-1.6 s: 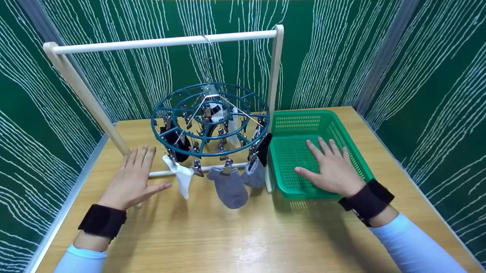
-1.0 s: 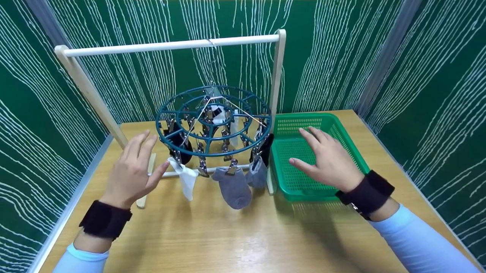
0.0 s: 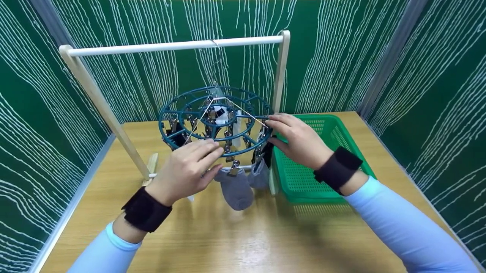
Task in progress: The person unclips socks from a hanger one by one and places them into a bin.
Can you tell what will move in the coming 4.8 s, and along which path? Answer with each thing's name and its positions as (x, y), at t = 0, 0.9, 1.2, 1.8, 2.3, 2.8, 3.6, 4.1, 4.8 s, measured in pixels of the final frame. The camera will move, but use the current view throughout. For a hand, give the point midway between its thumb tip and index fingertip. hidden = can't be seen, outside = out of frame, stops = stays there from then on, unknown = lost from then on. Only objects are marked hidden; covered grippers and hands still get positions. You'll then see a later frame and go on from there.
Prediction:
left hand: (232, 157) (221, 150) (231, 163) (241, 159) (248, 164) stops
right hand: (276, 130) (274, 132) (274, 131) (274, 131) (275, 132) (281, 141) (267, 183) (256, 191) (252, 198)

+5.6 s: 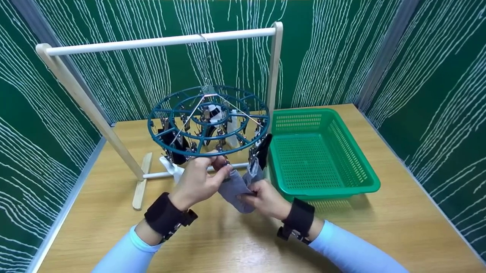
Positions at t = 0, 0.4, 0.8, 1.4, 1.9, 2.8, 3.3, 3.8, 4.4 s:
gray sock: (236, 192) (238, 200) (251, 206) (268, 186) (286, 161) (299, 147) (298, 159) (297, 171) (296, 174)
right hand: (252, 199) (256, 202) (262, 194) (279, 172) (299, 148) (313, 134) (310, 152) (305, 159) (298, 157)

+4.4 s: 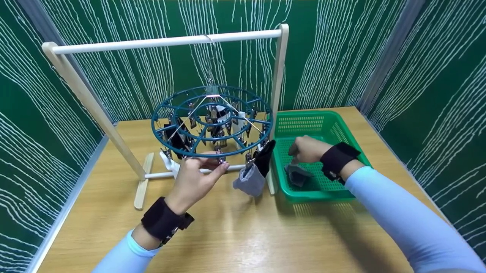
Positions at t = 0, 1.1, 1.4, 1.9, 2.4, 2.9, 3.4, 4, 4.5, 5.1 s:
left hand: (237, 163) (232, 164) (234, 155) (222, 151) (209, 147) (196, 146) (196, 146) (229, 162) (233, 162) (235, 165)
right hand: (301, 159) (279, 127) (276, 128) (271, 130) (268, 132) (268, 132) (267, 135) stops

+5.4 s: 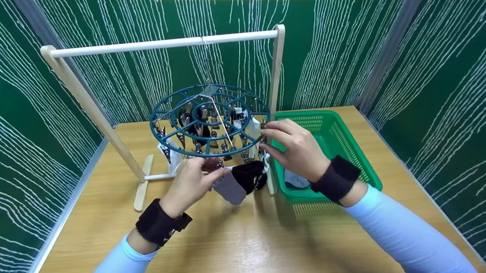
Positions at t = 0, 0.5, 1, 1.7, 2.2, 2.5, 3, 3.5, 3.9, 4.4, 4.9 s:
gray sock: (230, 188) (230, 188) (230, 188) (234, 187) (233, 187) (230, 186) (230, 190) (238, 195) (247, 191) (266, 177) (288, 151)
right hand: (269, 139) (269, 166) (255, 184) (245, 187) (244, 187) (244, 186) (249, 184) (250, 185) (261, 179) (281, 163) (303, 137)

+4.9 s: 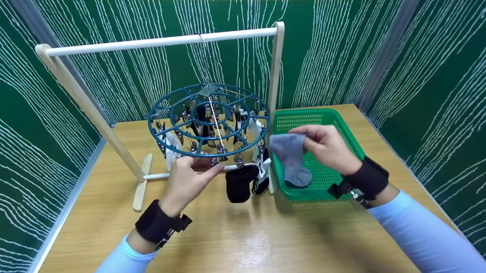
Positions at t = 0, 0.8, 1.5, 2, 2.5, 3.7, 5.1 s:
gray sock: (288, 151) (301, 130) (298, 145) (287, 155) stops
left hand: (230, 164) (230, 164) (231, 163) (231, 163) (230, 160) (225, 161) (206, 163)
right hand: (303, 136) (317, 116) (311, 138) (297, 155) (297, 158) (282, 126) (274, 131)

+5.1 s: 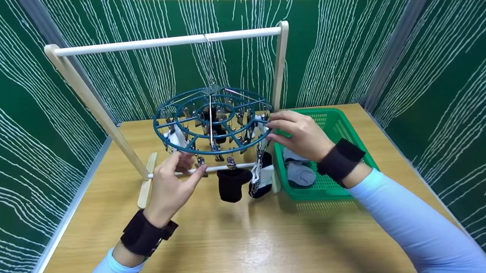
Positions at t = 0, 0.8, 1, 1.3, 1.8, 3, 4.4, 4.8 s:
black sock: (232, 184) (232, 184) (232, 184) (232, 184) (232, 184) (232, 184) (228, 195) (230, 196)
left hand: (209, 163) (230, 165) (233, 163) (236, 163) (238, 167) (237, 166) stops
right hand: (278, 130) (275, 134) (274, 134) (273, 135) (276, 136) (254, 197) (237, 196) (240, 200)

